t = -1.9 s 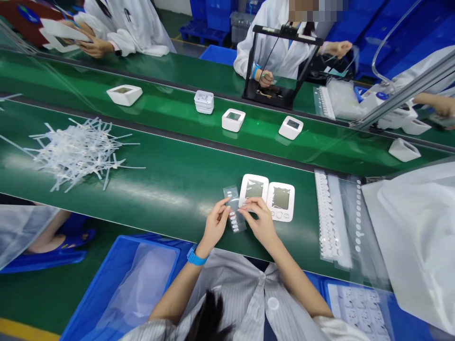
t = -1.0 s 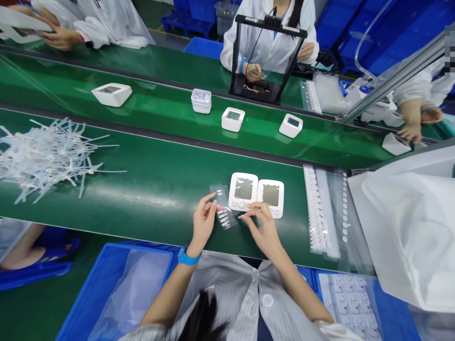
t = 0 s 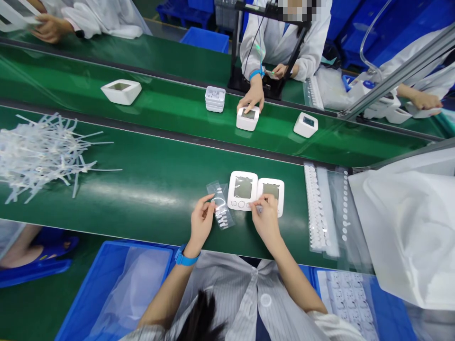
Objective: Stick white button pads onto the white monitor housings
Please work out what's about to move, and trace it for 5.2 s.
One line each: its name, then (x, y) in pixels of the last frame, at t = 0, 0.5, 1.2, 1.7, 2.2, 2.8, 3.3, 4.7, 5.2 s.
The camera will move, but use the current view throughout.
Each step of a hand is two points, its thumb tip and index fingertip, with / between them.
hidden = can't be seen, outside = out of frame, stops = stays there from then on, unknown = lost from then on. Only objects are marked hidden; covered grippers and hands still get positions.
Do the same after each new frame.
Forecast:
clear strip of white button pads: (220, 207) (220, 206) (220, 206) (220, 206) (220, 206) (220, 206) (220, 205) (212, 205) (229, 165)
left hand: (214, 203)/(214, 196) (215, 203)/(215, 196) (215, 203)/(214, 196) (215, 202)/(214, 197) (215, 202)/(214, 196) (214, 203)/(214, 196) (214, 202)/(214, 197) (199, 200)/(206, 197) (230, 180)/(236, 178)
right hand: (253, 204)/(252, 207) (253, 204)/(252, 207) (253, 205)/(249, 206) (253, 206)/(249, 207) (253, 205)/(249, 206) (252, 203)/(251, 207) (252, 203)/(251, 208) (276, 200)/(279, 195) (276, 198)/(285, 190)

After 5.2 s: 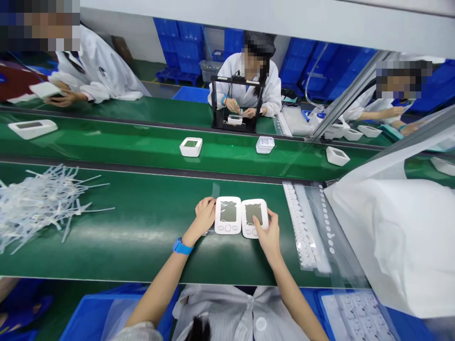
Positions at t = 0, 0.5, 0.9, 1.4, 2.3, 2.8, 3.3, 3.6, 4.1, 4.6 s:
clear strip of white button pads: (215, 192) (232, 193) (220, 213) (245, 207) (221, 165) (221, 170) (219, 170) (218, 170) (215, 175) (209, 192)
white monitor housing: (228, 215) (228, 215) (228, 215) (272, 213) (275, 174) (268, 140) (263, 116) (264, 113) (268, 115) (268, 115)
white monitor housing: (255, 218) (257, 212) (257, 227) (267, 219) (276, 184) (271, 138) (268, 115) (270, 112) (277, 115) (277, 115)
white monitor housing: (191, 146) (191, 146) (191, 146) (191, 146) (223, 147) (228, 188) (231, 191) (232, 193) (226, 203) (235, 212)
left hand: (216, 206)/(222, 203) (228, 206)/(233, 200) (222, 204)/(225, 199) (251, 194)/(252, 187) (235, 152)/(216, 138) (224, 199)/(216, 175) unknown
right hand: (257, 218)/(266, 209) (253, 227)/(254, 209) (236, 238)/(233, 222) (260, 227)/(275, 210) (284, 181)/(282, 178) unknown

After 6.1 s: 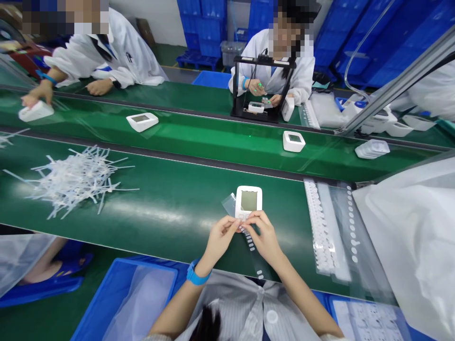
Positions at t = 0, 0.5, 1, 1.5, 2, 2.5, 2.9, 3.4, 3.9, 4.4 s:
left hand: (242, 222)/(243, 225) (229, 211)/(228, 217) (228, 211)/(229, 217) (228, 211)/(228, 217) (228, 211)/(229, 218) (228, 211)/(229, 218) (230, 212)/(231, 216) (232, 215)/(233, 217) (232, 215)/(233, 217) (229, 212)/(229, 216)
right hand: (246, 224)/(244, 226) (257, 220)/(255, 223) (253, 216)/(253, 220) (253, 217)/(253, 220) (254, 217)/(253, 220) (256, 216)/(257, 215) (250, 218)/(250, 217) (239, 223)/(234, 223) (239, 221)/(236, 223) (262, 217)/(261, 219)

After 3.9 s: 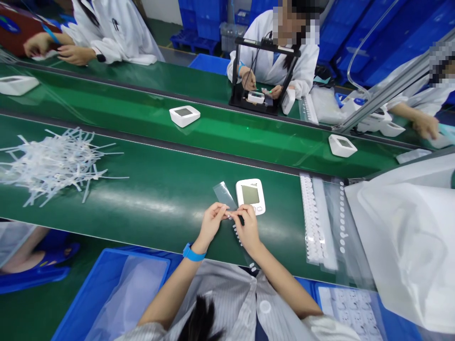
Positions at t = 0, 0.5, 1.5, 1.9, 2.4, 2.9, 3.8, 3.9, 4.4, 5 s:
clear strip of white button pads: (236, 229) (236, 227) (237, 227) (237, 228) (243, 220) (224, 193) (222, 197) (222, 201) (239, 213) (248, 225)
white monitor housing: (251, 196) (251, 196) (251, 196) (250, 198) (254, 183) (300, 109) (295, 102) stops
white monitor housing: (185, 116) (185, 116) (185, 116) (185, 116) (185, 116) (185, 116) (225, 114) (229, 117) (278, 197) (284, 200)
left hand: (228, 206)/(228, 208) (224, 204)/(225, 208) (225, 204)/(225, 208) (225, 204)/(225, 208) (236, 191)/(234, 198) (223, 173)/(226, 178) (221, 171)/(223, 177) (221, 170)/(222, 177) (235, 182)/(234, 185) (246, 196)/(244, 199)
right hand: (235, 213)/(231, 215) (258, 209)/(256, 212) (263, 207)/(262, 210) (267, 205)/(266, 202) (271, 188)/(267, 184) (306, 102)/(307, 103) (243, 132)/(225, 120) (242, 136)/(229, 120) (267, 190)/(288, 180) (252, 209)/(246, 208)

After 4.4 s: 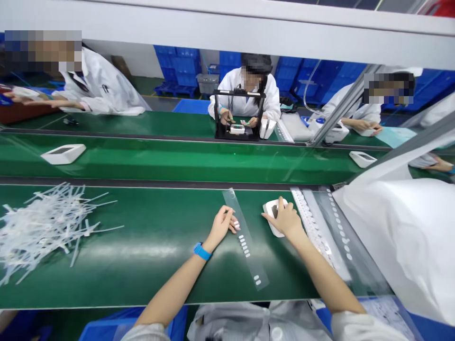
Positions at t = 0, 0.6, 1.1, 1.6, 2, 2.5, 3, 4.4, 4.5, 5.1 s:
clear strip of white button pads: (243, 241) (254, 252) (249, 250) (246, 244) (247, 243) (247, 243) (247, 243) (258, 251) stops
left hand: (233, 210)/(233, 212) (247, 222)/(245, 224) (241, 216)/(239, 220) (239, 215)/(237, 218) (240, 215)/(237, 218) (239, 215)/(238, 218) (239, 215)/(238, 219) (249, 222)/(247, 224) stops
right hand: (264, 211)/(281, 197) (254, 234)/(248, 234) (258, 241)/(256, 242) (284, 230)/(283, 232) (282, 230)/(282, 233) (282, 230)/(282, 233) (283, 230)/(283, 233) (255, 238)/(253, 239) stops

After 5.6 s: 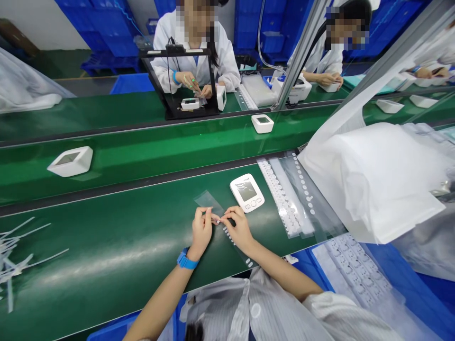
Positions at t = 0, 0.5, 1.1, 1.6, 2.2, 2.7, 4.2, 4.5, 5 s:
clear strip of white button pads: (225, 230) (219, 232) (219, 231) (219, 231) (219, 232) (219, 231) (183, 211) (180, 207) (184, 220)
white monitor housing: (247, 192) (247, 193) (247, 193) (247, 193) (247, 193) (248, 193) hidden (209, 91) (192, 89)
white monitor housing: (71, 161) (71, 161) (71, 161) (71, 161) (71, 161) (71, 161) (71, 161) (71, 161) outside
left hand: (211, 210)/(212, 210) (206, 205)/(207, 207) (205, 205)/(207, 207) (205, 204)/(207, 207) (205, 205)/(207, 207) (206, 205)/(207, 207) (176, 189)/(183, 195) (175, 189)/(181, 196) (179, 193)/(184, 200)
right hand: (222, 218)/(221, 221) (260, 200)/(260, 203) (261, 198)/(262, 200) (261, 198)/(262, 200) (261, 198)/(262, 202) (260, 199)/(264, 196) unknown

